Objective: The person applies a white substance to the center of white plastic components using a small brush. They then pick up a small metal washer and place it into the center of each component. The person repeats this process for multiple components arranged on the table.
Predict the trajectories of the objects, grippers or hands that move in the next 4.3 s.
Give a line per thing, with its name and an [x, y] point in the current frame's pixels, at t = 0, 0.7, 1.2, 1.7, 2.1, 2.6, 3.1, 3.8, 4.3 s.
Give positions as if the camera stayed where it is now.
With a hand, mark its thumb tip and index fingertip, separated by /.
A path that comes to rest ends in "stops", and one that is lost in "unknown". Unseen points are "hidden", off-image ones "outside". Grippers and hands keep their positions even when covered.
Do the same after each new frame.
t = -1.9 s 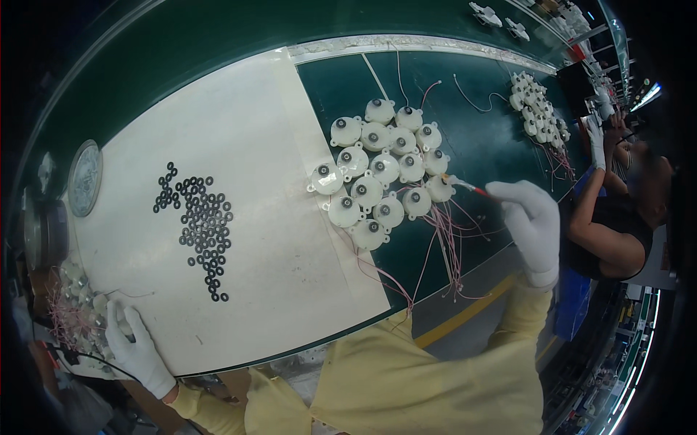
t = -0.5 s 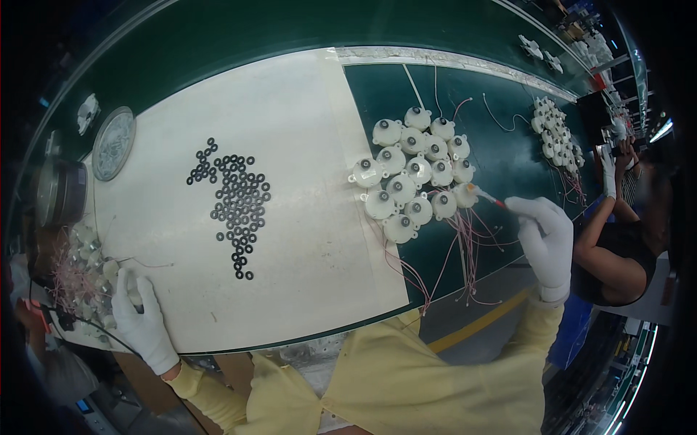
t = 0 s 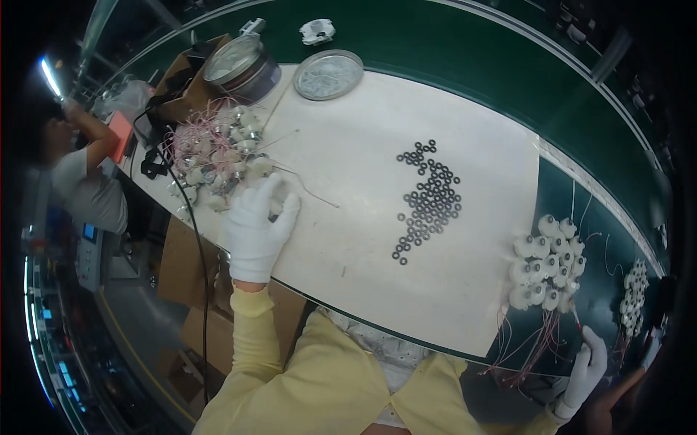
small red-handled brush: [576, 316] [564, 197] [328, 86] stops
batch of white motors with washers: [547, 264] [547, 264] [547, 264] [547, 264] [547, 264] [557, 263] [613, 279] hidden hidden
tangled pile of white motors with pink wires: [212, 152] [212, 152] [212, 152] [212, 152] [212, 152] [212, 152] [212, 152] [230, 166] [226, 166]
white round motor with wires: [277, 203] [287, 204] [293, 217] stops
left hand: [291, 199]/[278, 179] [309, 211]/[289, 175] [313, 217]/[296, 181] [249, 266]/[234, 225] [447, 233]/[495, 190] [502, 260]/[536, 198] [584, 267]/[591, 247] [248, 132]/[230, 120] [248, 163]/[241, 143]
right hand: [586, 349]/[587, 333] [601, 253]/[592, 229] [351, 98]/[347, 65] [450, 332]/[482, 297] [428, 297]/[459, 260] [465, 311]/[489, 273] [566, 307]/[580, 294] [547, 286]/[554, 270] [581, 280]/[581, 259]

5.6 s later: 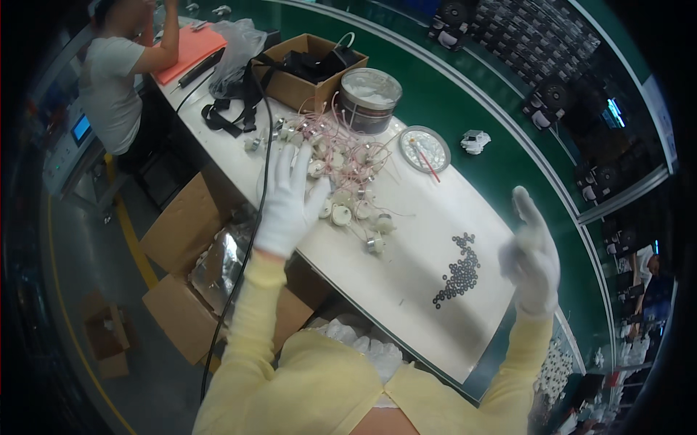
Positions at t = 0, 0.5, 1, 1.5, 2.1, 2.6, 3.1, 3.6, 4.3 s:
white round motor with wires: [375, 245] hidden hidden hidden hidden hidden hidden [484, 341] [474, 301]
left hand: [325, 185]/[309, 152] [391, 253]/[390, 228] [397, 249]/[395, 237] [394, 251]/[391, 239] [386, 253]/[386, 237] [386, 254]/[387, 239] [383, 258]/[384, 243] [384, 255]/[390, 241] [380, 261]/[390, 242]
right hand: [525, 246]/[513, 198] [489, 349]/[501, 336] [505, 346]/[520, 334] [488, 342]/[497, 335] [477, 347]/[485, 340] [475, 346]/[485, 338] [471, 348]/[479, 342] [493, 342]/[491, 329] [474, 303]/[478, 290]

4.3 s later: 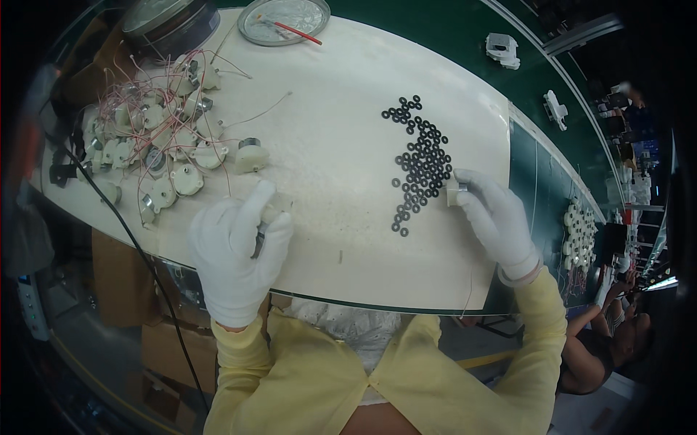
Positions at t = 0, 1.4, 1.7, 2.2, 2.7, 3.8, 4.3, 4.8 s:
white round motor with wires: [457, 192] [471, 219] [487, 202] [483, 212] [532, 172] [537, 163] stops
white round motor with wires: [272, 212] [269, 208] [263, 213] [265, 214] [274, 265] [467, 244] [432, 229] [420, 228]
white round motor with wires: [252, 157] [252, 157] [252, 157] [252, 157] [252, 157] [310, 213] [321, 227] [323, 227]
left hand: [278, 213]/[270, 184] [273, 212]/[268, 181] [270, 212]/[267, 181] [273, 212]/[268, 183] [276, 274]/[267, 228] [311, 210]/[300, 198] [318, 227]/[312, 214] [318, 226]/[311, 210]
right hand: [458, 199]/[457, 176] [478, 216]/[479, 203] [506, 210]/[511, 189] [492, 225]/[502, 211] [527, 193]/[533, 169] [462, 256]/[468, 226] [433, 235]/[423, 207] [428, 242]/[420, 227]

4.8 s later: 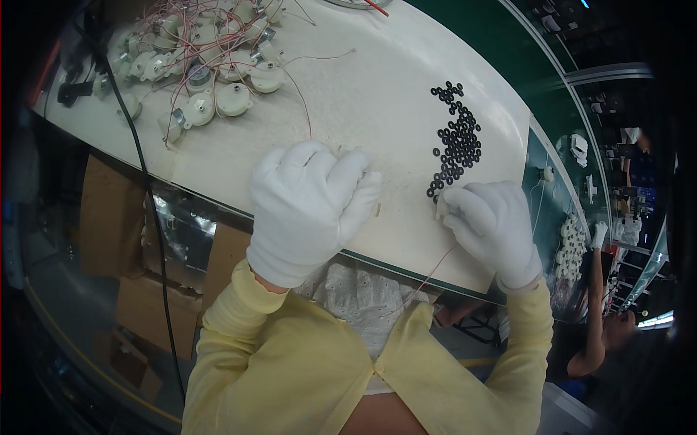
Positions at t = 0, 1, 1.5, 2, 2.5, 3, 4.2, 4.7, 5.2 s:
white round motor with wires: [444, 207] [482, 222] [507, 206] [545, 180] stops
white round motor with wires: [368, 179] [361, 180] [355, 192] [370, 199] [387, 209] [433, 239] [495, 209] [497, 204] [505, 193]
white round motor with wires: hidden hidden hidden hidden [177, 126] [173, 128] [294, 189] stops
left hand: [360, 179]/[359, 160] [356, 181]/[362, 158] [358, 196]/[371, 159] [364, 198]/[382, 167] [372, 200]/[392, 171] [185, 117]/[169, 93] [301, 179]/[313, 145] [304, 174]/[318, 143] [298, 174]/[314, 144]
right hand: [452, 220]/[450, 202] [508, 214]/[508, 197] [509, 207]/[513, 196] [517, 223]/[536, 190] [373, 223]/[389, 196] [436, 261]/[433, 228] [493, 226]/[493, 213] [500, 199]/[508, 205] [515, 193]/[506, 180]

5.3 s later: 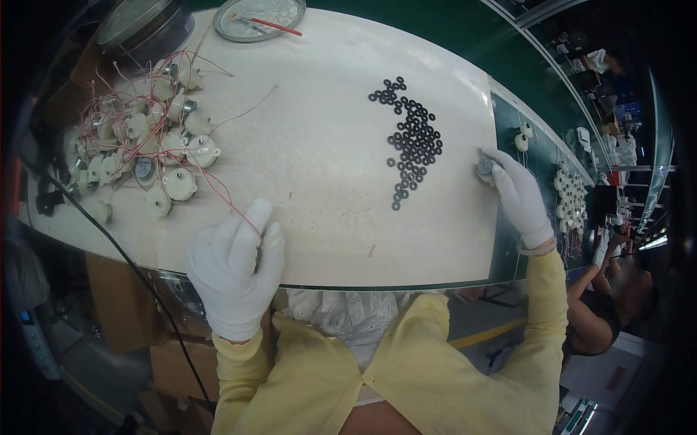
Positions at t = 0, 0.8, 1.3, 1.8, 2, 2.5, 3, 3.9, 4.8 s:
white round motor with wires: [487, 170] [443, 199] [441, 194] [432, 204] [434, 215] [425, 208] [514, 142] stops
white round motor with wires: [259, 248] [259, 251] hidden hidden hidden hidden hidden [379, 270] [503, 271]
left hand: [260, 228]/[263, 201] [267, 227]/[265, 204] [265, 233]/[266, 207] [267, 232]/[266, 208] [266, 232]/[266, 208] [267, 222]/[264, 201] [262, 224]/[262, 200] [375, 308]/[355, 227] [91, 138]/[87, 117]
right hand: [496, 167]/[486, 152] [444, 204]/[443, 186] [436, 205]/[434, 175] [431, 212]/[431, 191] [432, 222]/[438, 208] [427, 217]/[439, 209] [480, 174]/[481, 160] [350, 302]/[355, 282] [520, 263]/[494, 239]

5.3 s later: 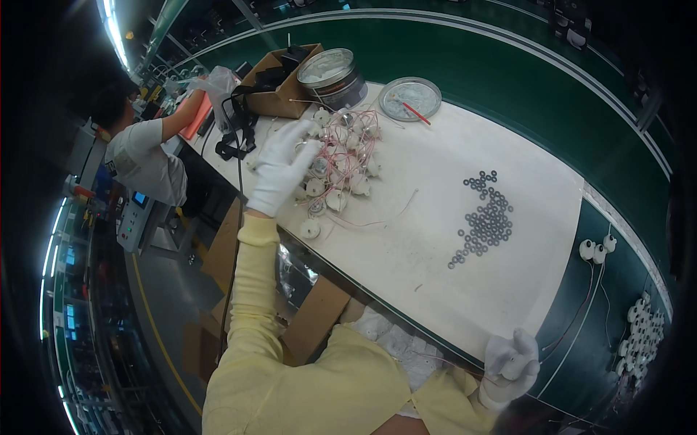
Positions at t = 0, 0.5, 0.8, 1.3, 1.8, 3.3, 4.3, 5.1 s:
tangled pile of white motors with pink wires: [332, 161] [343, 157] [344, 160] [344, 172] [342, 188] [369, 185] [335, 184] [343, 184]
white round motor with wires: [512, 364] [503, 361] [501, 361] [496, 367] [516, 382] [508, 392] [536, 379] [517, 286]
left hand: [312, 146]/[304, 127] [311, 152]/[311, 139] [324, 121]/[323, 107] [340, 132]/[343, 131] [390, 152]/[386, 149] [439, 217]/[447, 184] [326, 222]/[309, 191] [338, 232]/[331, 217]
right hand: [536, 371]/[514, 332] [523, 364]/[505, 322] [520, 363]/[501, 323] [512, 370]/[492, 330] [542, 360]/[506, 367] [541, 394]/[505, 373] [559, 382]/[539, 367] [518, 292]/[524, 277]

